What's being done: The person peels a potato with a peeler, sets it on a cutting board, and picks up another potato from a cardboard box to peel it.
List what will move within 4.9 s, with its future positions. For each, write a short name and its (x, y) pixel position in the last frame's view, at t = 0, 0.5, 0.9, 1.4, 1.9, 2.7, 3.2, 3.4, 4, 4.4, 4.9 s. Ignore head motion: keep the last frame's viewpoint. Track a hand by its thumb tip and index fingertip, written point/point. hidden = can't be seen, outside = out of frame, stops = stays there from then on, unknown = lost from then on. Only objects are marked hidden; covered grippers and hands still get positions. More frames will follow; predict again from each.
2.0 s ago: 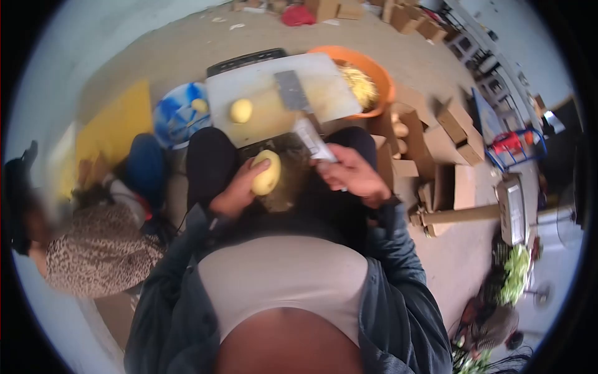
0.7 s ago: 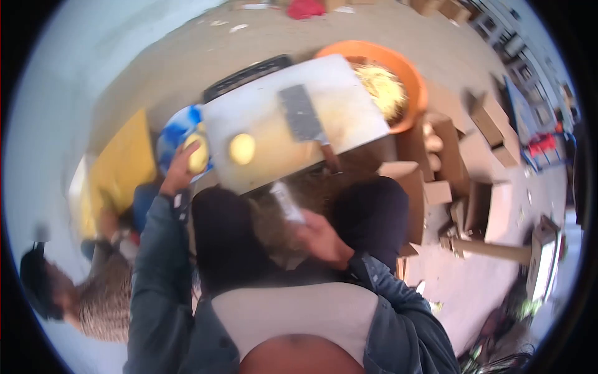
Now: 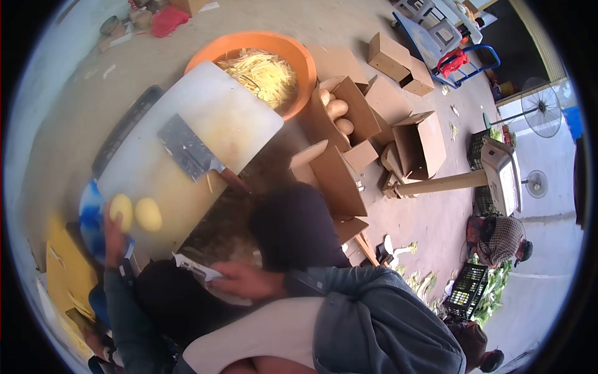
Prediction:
white vegetable peeler: (198, 268) (202, 273) (291, 234) (343, 228) (361, 236) (364, 208) (440, 235) (434, 238) (423, 249) (427, 246) (431, 234)
empty open cardboard box: (332, 185) (332, 185) (332, 185) (332, 185) (344, 210) (334, 192) (401, 216) (404, 216) (395, 225) (394, 222) (400, 218)
left hand: (119, 215)/(113, 202) (121, 232)/(112, 213) (116, 275)/(111, 254) (135, 323)/(126, 294) (182, 290)/(181, 273) (195, 284)/(194, 266) (200, 283)/(199, 267) (201, 285)/(200, 268) (206, 282)/(205, 267) (207, 281)/(207, 266) (210, 278)/(208, 264)
right hand: (214, 284)/(211, 285) (219, 289)/(215, 287) (299, 261)/(289, 258) (346, 239)/(345, 232) (357, 251)/(357, 244) (362, 224)/(364, 217) (428, 245)/(429, 242) (423, 246)/(424, 242) (419, 254)/(417, 256) (422, 253)/(422, 250) (426, 244)/(427, 242)

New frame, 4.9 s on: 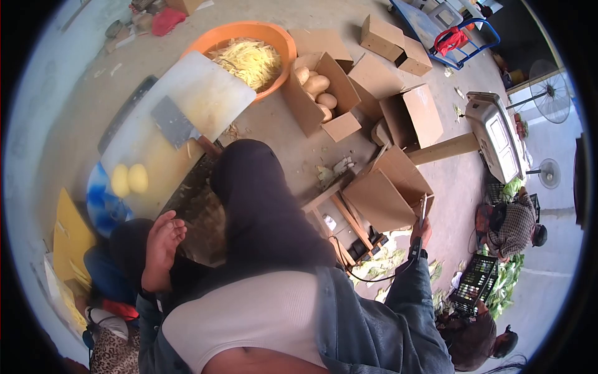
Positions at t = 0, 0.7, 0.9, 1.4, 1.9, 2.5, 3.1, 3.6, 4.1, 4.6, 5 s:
white vegetable peeler: (423, 210) (422, 212) (378, 156) (320, 102) (313, 102) (334, 90) (316, 109) (153, 212) (152, 178) (164, 173) (163, 189)
large oblong potato: hidden (320, 113) (320, 113) (320, 113) (313, 108) (323, 103) (266, 133) (145, 223) (153, 220) (166, 213) (165, 218)
left hand: (170, 224)/(173, 213) (169, 223)/(172, 213) (165, 223)/(169, 214) (163, 217)/(166, 212) (167, 214)/(171, 209) (167, 210)/(170, 207) (158, 191)/(179, 174) (121, 216)/(137, 198) (128, 209)/(148, 194) (138, 201)/(161, 186) (140, 204)/(157, 190)
right hand: (418, 221)/(420, 219) (410, 217)/(410, 212) (371, 168)/(370, 162) (318, 111)/(329, 111) (312, 108)/(324, 117) (325, 97)/(323, 109) (295, 137)/(260, 117) (161, 239)/(153, 201) (163, 188)/(168, 187) (178, 183)/(182, 183) (178, 198)/(183, 197)

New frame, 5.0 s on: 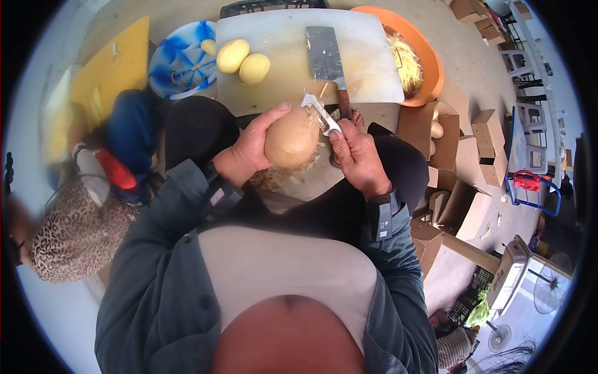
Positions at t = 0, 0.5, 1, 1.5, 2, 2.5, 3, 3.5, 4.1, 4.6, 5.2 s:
white vegetable peeler: (321, 114) (277, 153) (337, 101) (332, 104) (318, 113) (314, 122) (308, 125) (303, 130) (294, 138) (283, 159) (337, 107)
large oblong potato: (292, 137) (289, 115) (300, 124) (300, 130) (291, 130) (291, 131) (290, 129) (289, 130) (289, 135) (281, 117) (294, 118)
left hand: (285, 103)/(308, 107) (273, 88)/(302, 91) (293, 97)/(312, 96) (287, 96)/(318, 105) (283, 98)/(302, 102) (280, 99)/(300, 103) (283, 97)/(302, 101) (283, 100)/(300, 106) (288, 103)/(302, 109) (273, 89)/(292, 96) (285, 90)/(303, 93)
right hand: (333, 136)/(333, 138) (302, 169)/(302, 164) (320, 129)/(329, 121) (343, 126)/(341, 131) (327, 134)/(331, 135) (323, 142)/(325, 137) (318, 144)/(322, 143) (315, 151)/(322, 149) (308, 156)/(314, 154) (301, 170)/(310, 167) (319, 135)/(328, 125)

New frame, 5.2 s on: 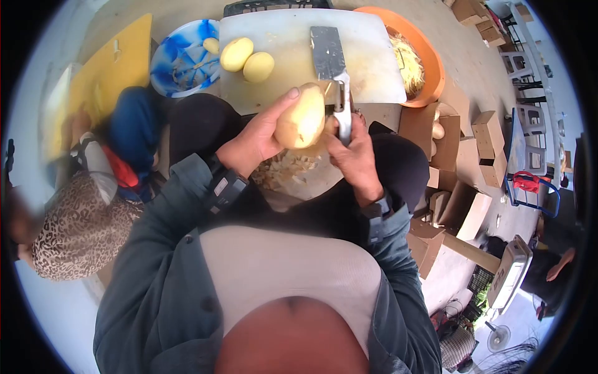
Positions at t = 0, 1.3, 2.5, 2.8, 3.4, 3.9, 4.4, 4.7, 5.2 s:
white vegetable peeler: (343, 107) (278, 160) (307, 128) (325, 118) (345, 105) (326, 116) (278, 160) (351, 108) (334, 111)
large oblong potato: (301, 117) (293, 113) (293, 115) (286, 101) (305, 127) (299, 128) (295, 112) (301, 113) (295, 114)
left hand: (292, 88)/(310, 92) (281, 86)/(303, 91) (286, 87)/(301, 91) (270, 75)/(295, 82) (293, 94)/(322, 107) (292, 94)/(318, 106) (285, 86)/(310, 95) (290, 85)/(313, 94) (287, 86)/(307, 92)
right hand: (325, 133)/(334, 124) (307, 162)/(313, 160) (318, 147)/(325, 147) (329, 139)/(330, 140) (350, 126)/(356, 128) (335, 135)/(341, 137) (304, 168)/(309, 163) (336, 136)/(340, 129) (341, 132)/(347, 129)

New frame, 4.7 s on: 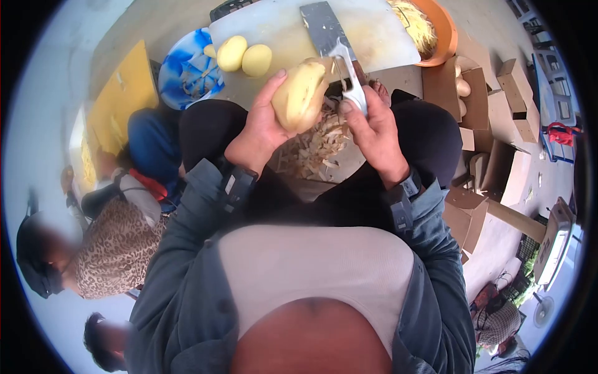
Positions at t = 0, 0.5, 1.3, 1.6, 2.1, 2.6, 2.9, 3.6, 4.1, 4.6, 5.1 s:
white vegetable peeler: (349, 78) (331, 86) (291, 123) (327, 85) (334, 82) (328, 84) (342, 75) (341, 76) (317, 101) (287, 134) (344, 73)
large oblong potato: (300, 96) (295, 98) (292, 94) (290, 93) (299, 94) (309, 102) (297, 89) (308, 107) (300, 108) (292, 90) (313, 105)
left hand: (279, 71)/(309, 73) (277, 72)/(303, 73) (270, 75)/(300, 78) (270, 70)/(294, 72) (279, 72)/(301, 71) (294, 76)/(310, 73) (273, 68)/(305, 70) (287, 77)/(321, 82) (281, 81)/(308, 84) (273, 68)/(308, 70) (300, 79)/(322, 79)
right hand: (338, 112)/(344, 104) (343, 106)/(350, 102) (311, 140)/(318, 132) (322, 115)/(332, 108) (335, 111)/(346, 97) (330, 114)/(340, 101) (351, 98)/(358, 97) (355, 97)/(363, 98) (335, 119)/(342, 119) (312, 148)/(318, 145) (321, 109)/(341, 92)

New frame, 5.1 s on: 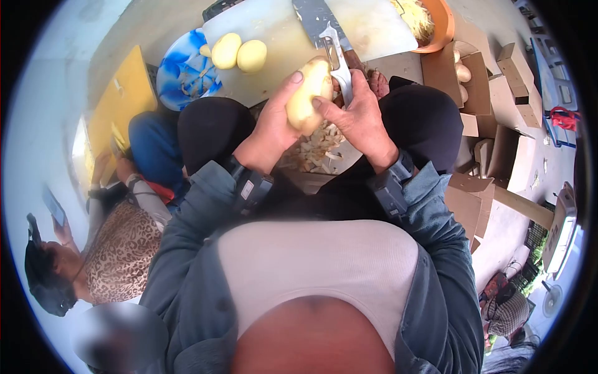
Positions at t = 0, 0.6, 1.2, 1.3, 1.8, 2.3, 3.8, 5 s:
white vegetable peeler: (338, 62) (336, 60) (322, 83) (317, 89) (314, 90) (339, 67) (314, 77) (320, 74)
large oblong potato: (309, 96) (305, 93) (300, 100) (298, 101) (288, 80) (299, 82) (301, 92) (286, 80)
left hand: (294, 71)/(317, 70) (280, 68)/(317, 69) (281, 78)/(314, 81) (278, 78)/(308, 80) (265, 61)/(297, 61) (278, 67)/(305, 65) (281, 71)/(304, 71) (259, 59)/(289, 57)
right hand: (317, 100)/(337, 81) (349, 81)/(356, 83) (339, 99)/(349, 100) (335, 105)/(345, 105) (326, 112)/(330, 108) (332, 100)/(349, 85) (331, 97)/(340, 97) (332, 93)/(333, 90)

